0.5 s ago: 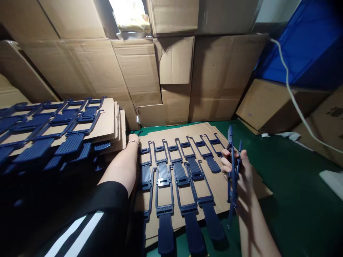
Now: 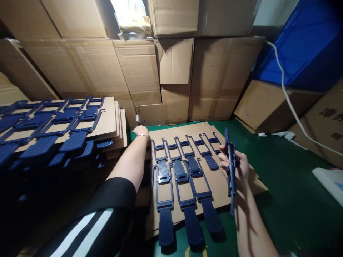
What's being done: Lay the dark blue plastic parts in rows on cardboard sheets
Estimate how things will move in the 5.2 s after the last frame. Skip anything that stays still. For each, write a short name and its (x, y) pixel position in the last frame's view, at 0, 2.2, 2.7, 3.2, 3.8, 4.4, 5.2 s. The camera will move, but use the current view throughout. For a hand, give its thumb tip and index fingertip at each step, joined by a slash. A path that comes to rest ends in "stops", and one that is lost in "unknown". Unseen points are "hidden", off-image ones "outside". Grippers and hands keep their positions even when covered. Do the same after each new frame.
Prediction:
cardboard sheet with rows of blue parts: hidden (187, 167) (186, 155) (185, 151) stops
dark blue plastic part: (231, 171) hidden hidden hidden (192, 170) (219, 176) (204, 171)
dark blue plastic part: (231, 171) hidden hidden hidden (177, 158) (162, 139) (194, 165)
dark blue plastic part: (231, 166) hidden hidden hidden (179, 129) (151, 117) (190, 158)
stack of bare cardboard sheets: hidden (185, 167) (185, 155) hidden hidden hidden hidden

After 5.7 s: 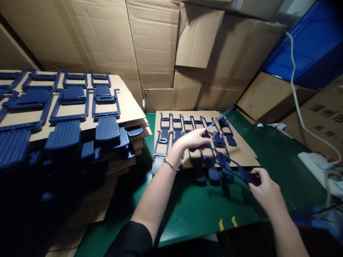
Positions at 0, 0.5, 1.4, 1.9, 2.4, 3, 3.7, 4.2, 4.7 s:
cardboard sheet with rows of blue parts: (203, 138) (203, 138) (203, 138) (203, 138) (208, 141) (214, 150) (215, 145) (219, 148) (225, 157)
dark blue plastic part: (236, 166) (243, 160) (240, 153) stops
dark blue plastic part: (213, 127) (193, 116) (275, 144) (276, 152) hidden hidden hidden hidden hidden
left hand: (211, 142)/(215, 136) (192, 113)/(198, 117) (294, 181)/(269, 155) unknown
right hand: (248, 179)/(251, 174) (244, 171)/(252, 167) (270, 163)/(283, 154) (272, 156)/(272, 157) (253, 162)/(261, 168) unknown

